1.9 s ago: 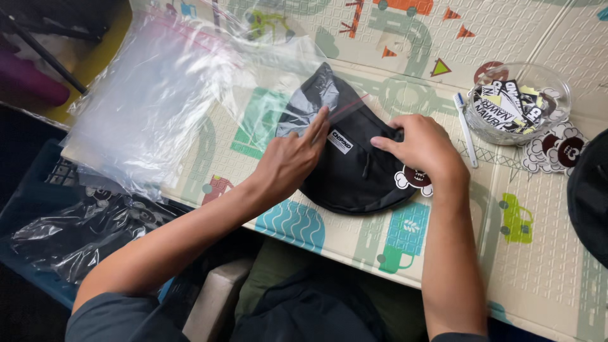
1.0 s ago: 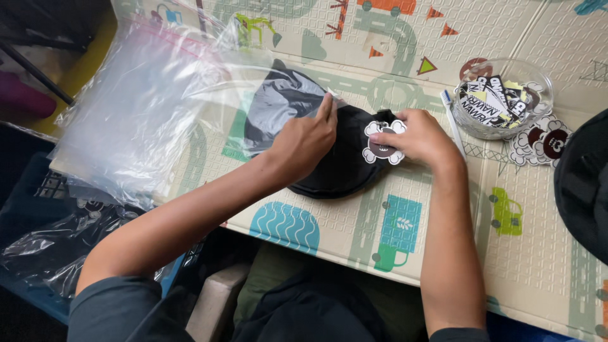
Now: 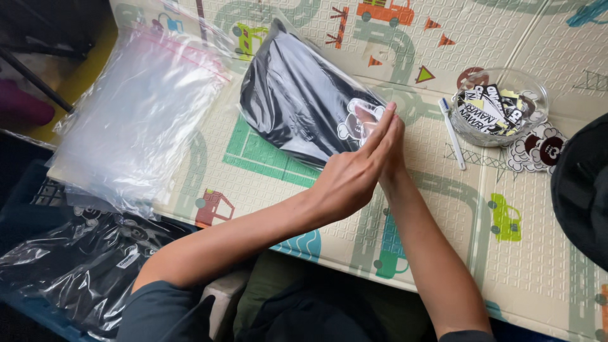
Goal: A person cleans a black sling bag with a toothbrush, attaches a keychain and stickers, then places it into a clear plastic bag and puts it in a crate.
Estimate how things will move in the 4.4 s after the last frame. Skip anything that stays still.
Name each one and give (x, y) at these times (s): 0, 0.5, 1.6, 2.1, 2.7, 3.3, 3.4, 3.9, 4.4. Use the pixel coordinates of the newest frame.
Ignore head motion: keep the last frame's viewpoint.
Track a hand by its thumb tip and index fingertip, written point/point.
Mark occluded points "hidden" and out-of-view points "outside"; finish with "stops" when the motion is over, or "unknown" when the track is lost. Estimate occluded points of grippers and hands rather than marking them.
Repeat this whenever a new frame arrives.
black sling bag: (306, 103) (305, 127) (312, 123) (311, 120) (310, 121) (311, 118) (311, 119) (313, 118) (313, 124)
clear plastic zip bag: (306, 103) (308, 127) (318, 127) (317, 124) (317, 126) (319, 123) (319, 124) (319, 121) (318, 127)
oval globe sticker: hidden hidden hidden hidden (487, 97) (504, 97) (502, 98) (509, 82) (467, 85)
left hand: (360, 173)/(399, 119) (404, 167)/(424, 105) (379, 123)/(373, 88) (378, 122)/(375, 92) (377, 124)/(374, 94) (377, 123)/(375, 94) (377, 123)/(375, 94) (381, 135)/(378, 90) (364, 131)/(369, 120)
right hand: (366, 126)/(368, 116) (376, 110)/(358, 104) (490, 90)/(486, 83) (491, 109)/(501, 89) (508, 90)/(518, 77) (487, 106)/(502, 73) (487, 103)/(491, 87) (524, 76)/(525, 69) (485, 86)/(511, 52)

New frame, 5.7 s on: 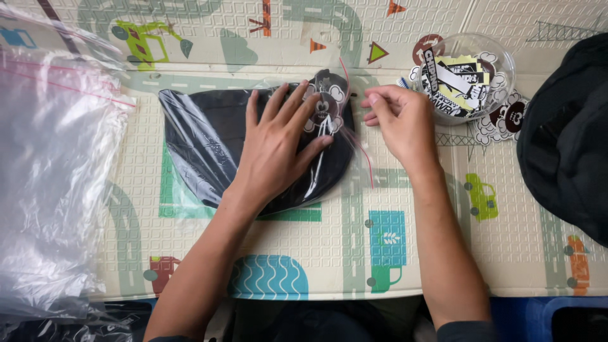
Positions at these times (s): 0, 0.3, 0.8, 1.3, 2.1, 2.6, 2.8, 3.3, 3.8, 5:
black sling bag: (257, 145) (248, 148) (244, 148) (245, 149) (246, 154) (249, 151) (248, 155) (247, 156) (244, 146) (245, 161)
clear plastic zip bag: (263, 147) (257, 149) (252, 149) (254, 151) (255, 154) (259, 153) (258, 154) (257, 157) (255, 150) (251, 160)
left hand: (333, 138)/(318, 96) (337, 154)/(321, 101) (337, 165)/(324, 99) (338, 170)/(330, 106) (349, 165)/(331, 98) (345, 129)/(325, 93) (333, 120)/(315, 69) (330, 135)/(321, 80) (329, 87)/(315, 72) (330, 88)/(329, 89)
right hand: (372, 98)/(365, 93) (344, 101)/(339, 96) (344, 107)/(336, 93) (337, 97)/(342, 94) (342, 103)/(345, 99) (339, 102)/(343, 101) (339, 103)/(340, 101) (334, 102)/(339, 102) (337, 114)/(342, 113) (340, 139)/(343, 141)

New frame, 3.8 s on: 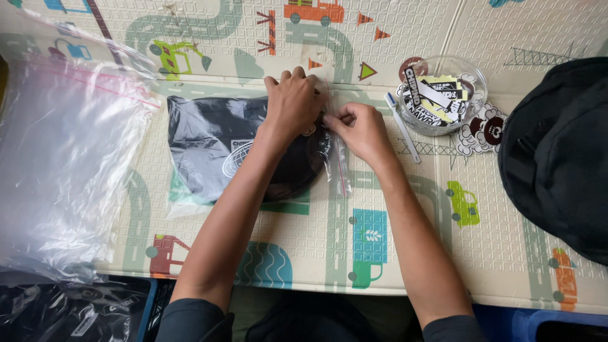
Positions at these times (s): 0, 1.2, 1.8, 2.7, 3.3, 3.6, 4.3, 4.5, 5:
left hand: (324, 97)/(313, 84) (315, 90)/(314, 91) (328, 88)/(327, 91) (329, 96)/(329, 96) stops
right hand: (329, 119)/(334, 119) (328, 139)/(332, 141) (331, 110)/(332, 110) (334, 109)/(336, 108) (334, 107)/(335, 105) stops

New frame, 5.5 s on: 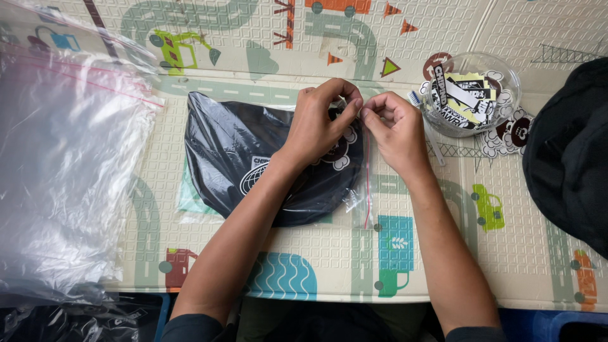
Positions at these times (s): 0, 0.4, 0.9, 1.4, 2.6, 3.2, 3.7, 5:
left hand: (360, 101)/(357, 100) (359, 103)/(356, 102) (357, 99)/(355, 101) (357, 98)/(354, 98) (352, 130)/(334, 91) (344, 136)/(331, 92) stops
right hand: (365, 111)/(364, 110) (365, 108)/(363, 106) (365, 109)/(361, 108) (366, 111)/(362, 111) (362, 108)/(360, 110) (358, 120)/(357, 119) stops

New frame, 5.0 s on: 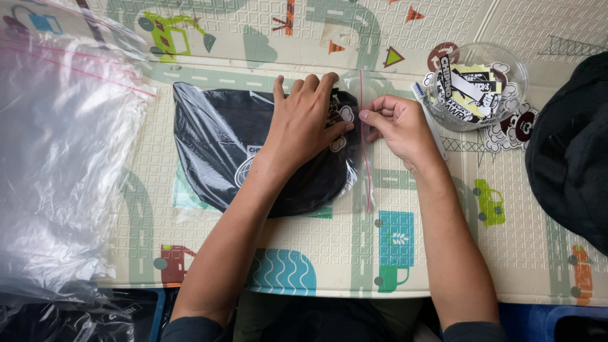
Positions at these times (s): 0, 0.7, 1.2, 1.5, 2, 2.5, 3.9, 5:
black sling bag: (266, 150) (264, 149) (264, 149) (260, 149) (255, 152) (253, 154) (251, 153) (236, 143)
clear plastic zip bag: (271, 149) (270, 148) (270, 148) (266, 148) (260, 152) (258, 154) (257, 153) (243, 143)
left hand: (343, 127)/(335, 78) (340, 122)/(331, 74) (353, 118)/(329, 72) (352, 108)/(317, 89) (338, 116)/(308, 100) (342, 115)/(337, 105) (338, 110)/(335, 100) (305, 69)/(295, 51)
right hand: (362, 112)/(362, 112) (360, 110)/(360, 112) (361, 112)/(360, 111) (356, 129)/(354, 121) (347, 134)/(346, 130) (347, 136)/(344, 128) (346, 132)/(344, 121) (338, 130)/(340, 135)

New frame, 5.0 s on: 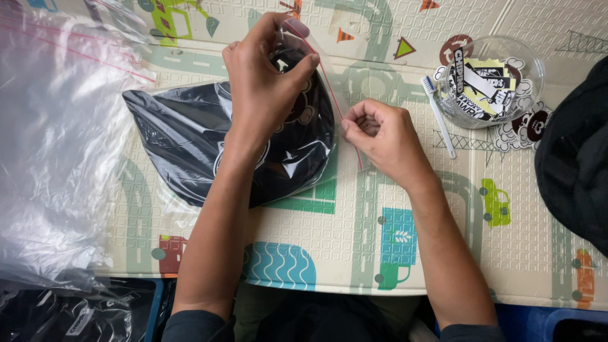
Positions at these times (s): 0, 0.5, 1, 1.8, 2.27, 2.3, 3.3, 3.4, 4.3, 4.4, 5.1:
black sling bag: (237, 135) (241, 138) (288, 155) (277, 146) (275, 147) (275, 147) (277, 151) stops
clear plastic zip bag: (245, 135) (248, 138) (284, 149) (281, 145) (279, 144) (279, 144) (281, 149) (282, 147) (285, 152) stops
left hand: (313, 59)/(303, 39) (325, 67)/(313, 43) (325, 66)/(321, 54) (310, 159)/(291, 99) (309, 157)/(292, 102) (308, 157)/(292, 102) (289, 186)/(266, 111) (289, 185)/(266, 111) (246, 141)/(228, 101) (278, 163)/(273, 134) (386, 251)/(379, 208)
right hand: (344, 124)/(346, 129) (354, 158)/(358, 166) (385, 98)/(384, 102) (302, 151)/(299, 96) (300, 150)/(298, 100) (300, 150)/(299, 101) (263, 159)/(270, 109) (263, 159)/(271, 111) (362, 154)/(356, 143) (368, 176)/(366, 162) (373, 201)/(368, 162)

